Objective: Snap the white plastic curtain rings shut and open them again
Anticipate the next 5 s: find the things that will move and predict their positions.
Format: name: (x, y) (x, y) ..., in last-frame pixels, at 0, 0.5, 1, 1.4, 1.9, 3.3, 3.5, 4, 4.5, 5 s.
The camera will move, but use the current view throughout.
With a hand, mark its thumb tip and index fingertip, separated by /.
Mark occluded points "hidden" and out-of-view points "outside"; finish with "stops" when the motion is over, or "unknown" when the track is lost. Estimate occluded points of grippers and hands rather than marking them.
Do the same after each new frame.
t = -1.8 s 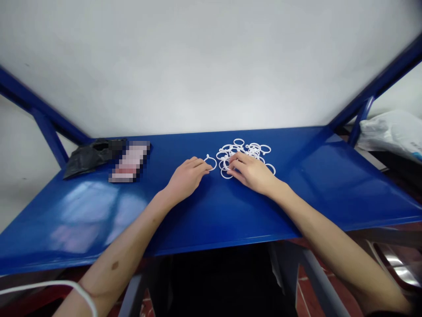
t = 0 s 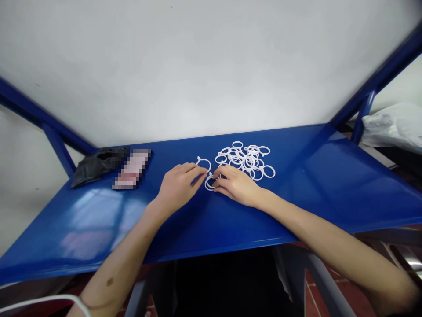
white plastic curtain ring: (204, 166) (207, 175) (212, 185) (213, 181) (212, 181) (190, 160) (178, 160) (176, 161) stops
white plastic curtain ring: (212, 184) (212, 184) (215, 189) (214, 184) (213, 184) (190, 162) (178, 162) (176, 164) stops
white plastic curtain ring: (214, 180) (212, 184) (213, 186) (214, 182) (213, 182) (190, 160) (178, 161) (176, 162) stops
left hand: (205, 174)/(206, 172) (205, 182)/(206, 184) (214, 195)/(213, 197) (212, 189)/(212, 190) (212, 188)/(210, 191) (187, 167)/(193, 167) (179, 167)/(179, 164) (189, 164)/(189, 163) (208, 175)/(212, 170) (206, 171)/(206, 172)
right hand: (214, 188)/(213, 187) (220, 181)/(219, 176) (222, 177)/(221, 176) (222, 176)/(220, 176) (212, 189)/(216, 187) (226, 168)/(221, 162) (237, 162)/(234, 159) (228, 177)/(226, 179) (222, 177)/(224, 177) (222, 184)/(224, 184)

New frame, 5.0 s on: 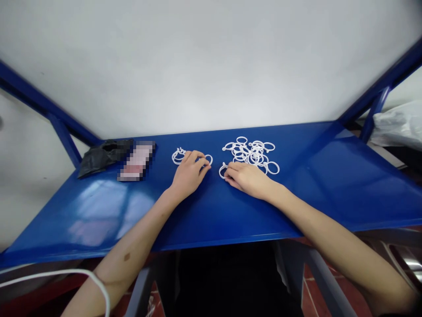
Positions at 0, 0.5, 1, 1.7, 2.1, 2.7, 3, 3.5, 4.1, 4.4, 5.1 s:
white plastic curtain ring: (226, 172) (225, 172) (223, 173) (220, 168) (194, 154) (190, 155) stops
white plastic curtain ring: hidden hidden hidden hidden hidden hidden (236, 162) (233, 167) (228, 171) (228, 173) (227, 175)
left hand: (209, 165)/(209, 166) (225, 178)/(223, 178) (224, 179)/(220, 182) (220, 176)/(216, 179) (192, 158)/(195, 157) (181, 162)/(178, 147) (184, 163)/(178, 148) (206, 166)/(208, 162) (227, 185)/(229, 175) (227, 180)/(226, 177) (223, 181)/(226, 182)
right hand: (226, 178)/(227, 179) (231, 177)/(227, 170) (225, 176)/(228, 178) (224, 172)/(226, 175) (227, 167)/(223, 157) (235, 166)/(236, 158) (234, 168)/(234, 167) (234, 176)/(233, 171) (233, 160)/(232, 158) (233, 162)/(230, 163) (234, 167)/(233, 169)

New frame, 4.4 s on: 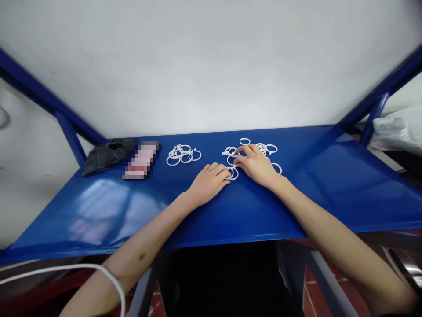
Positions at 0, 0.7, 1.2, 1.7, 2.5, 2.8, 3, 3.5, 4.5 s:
white plastic curtain ring: (231, 173) (230, 176) (229, 177) (227, 175) (224, 175) (221, 171) (221, 169) (177, 154) hidden
white plastic curtain ring: (233, 159) (235, 163) (231, 175) (228, 175) (225, 174) (222, 170) (222, 168) (178, 153) hidden
left hand: (230, 181)/(229, 178) (226, 181)/(229, 183) (224, 181)/(224, 174) (225, 183)/(228, 168) (225, 181)/(219, 184) (222, 172)/(217, 177) (221, 172)/(217, 176) (187, 154)/(189, 152) (223, 176)/(221, 171)
right hand: (236, 163)/(233, 164) (238, 168)/(237, 170) (234, 181)/(234, 183) (230, 180)/(230, 181) (229, 178)/(229, 183) (228, 173)/(228, 177) (227, 174)/(224, 175) (248, 154)/(246, 147) (232, 168)/(228, 166)

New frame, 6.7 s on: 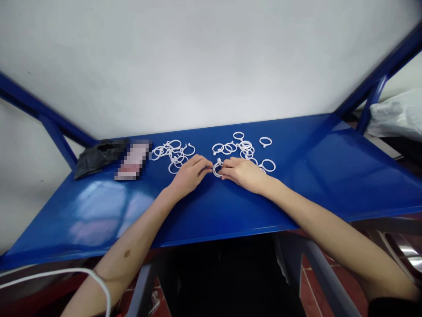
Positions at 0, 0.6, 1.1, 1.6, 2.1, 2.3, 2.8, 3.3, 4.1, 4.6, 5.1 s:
white plastic curtain ring: (219, 170) (220, 170) (221, 170) (220, 170) (217, 165) (216, 165) (178, 154) hidden hidden hidden hidden
white plastic curtain ring: (220, 171) (220, 171) (222, 171) (220, 170) (217, 166) (217, 166) (178, 155) hidden hidden hidden hidden
white plastic curtain ring: hidden hidden hidden hidden hidden hidden hidden (234, 152) (218, 167) (214, 167) (210, 167)
white plastic curtain ring: hidden hidden hidden hidden hidden hidden (248, 175) (248, 175) (248, 175) (249, 174) (227, 172)
left hand: (212, 168)/(213, 169) (212, 170)/(214, 166) (213, 171)/(216, 167) (217, 176)/(219, 170) (214, 167)/(211, 175) (216, 166)/(212, 173) (180, 155)/(183, 153) (205, 162)/(208, 157) (223, 175)/(219, 176) (256, 178)/(250, 178) (213, 172)/(212, 173)
right hand: (222, 176)/(220, 175) (221, 176)/(220, 176) (226, 174)/(222, 176) (226, 172)/(225, 174) (221, 169)/(222, 172) (222, 169)/(221, 171) (240, 149)/(241, 143) (233, 157)/(231, 157) (248, 149)/(250, 150) (245, 149)/(247, 150) (241, 163)/(240, 163)

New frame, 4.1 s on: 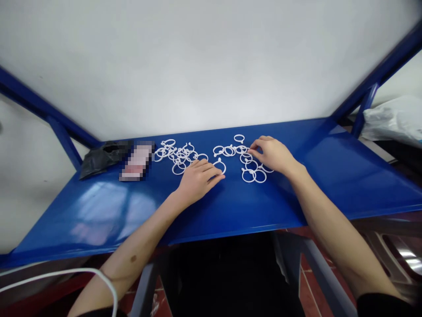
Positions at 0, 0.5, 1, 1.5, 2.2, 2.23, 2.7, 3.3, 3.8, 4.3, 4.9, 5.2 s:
white plastic curtain ring: (219, 168) (215, 168) (212, 168) (213, 169) (215, 171) (215, 171) (217, 173) (217, 174) (217, 168) (185, 154) hidden hidden
white plastic curtain ring: (249, 176) (249, 175) (228, 173) (218, 174) (217, 173) (217, 173) (218, 175) (218, 175) (217, 169) (186, 155) hidden hidden
white plastic curtain ring: (218, 151) (218, 151) (218, 151) (218, 151) (218, 151) (218, 151) (218, 151) (218, 151) (218, 151) (218, 151) (212, 164) (213, 166)
white plastic curtain ring: hidden hidden (228, 151) (228, 151) (228, 151) (228, 151) (228, 151) (228, 151) (228, 151) (228, 153) (219, 171) (219, 172)
left hand: (225, 176)/(221, 176) (256, 178)/(250, 179) (214, 173)/(213, 174) (216, 174)/(213, 175) (218, 177)/(216, 178) (219, 177)/(216, 178) (221, 179)/(217, 181) (215, 179)/(212, 181) (215, 172)/(212, 177) (188, 161)/(192, 154) (212, 172)/(214, 165) (208, 170)/(211, 169)
right hand: (248, 151)/(250, 152) (246, 151)/(247, 152) (242, 164)/(240, 164) (223, 179)/(222, 175) (223, 180)/(224, 176) (224, 180)/(224, 176) (221, 178)/(221, 177) (221, 178)/(221, 181) (221, 173)/(220, 174) (227, 159)/(227, 156) (218, 176)/(220, 175) (219, 178)/(222, 178)

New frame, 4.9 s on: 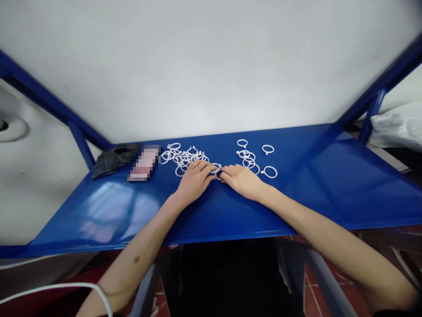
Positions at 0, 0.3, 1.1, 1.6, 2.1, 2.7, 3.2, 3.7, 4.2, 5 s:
white plastic curtain ring: (216, 168) (216, 170) (218, 165) (223, 175) (223, 173) (223, 174) (223, 174) (224, 174) (224, 174) (220, 177)
left hand: (215, 176)/(217, 169) (211, 173)/(214, 172) (215, 174)/(217, 172) (220, 181)/(222, 173) (219, 181)/(221, 167) (220, 182)/(222, 169) (221, 183)/(222, 169) (221, 181)/(226, 172) (221, 181)/(222, 180) (221, 180)/(216, 184)

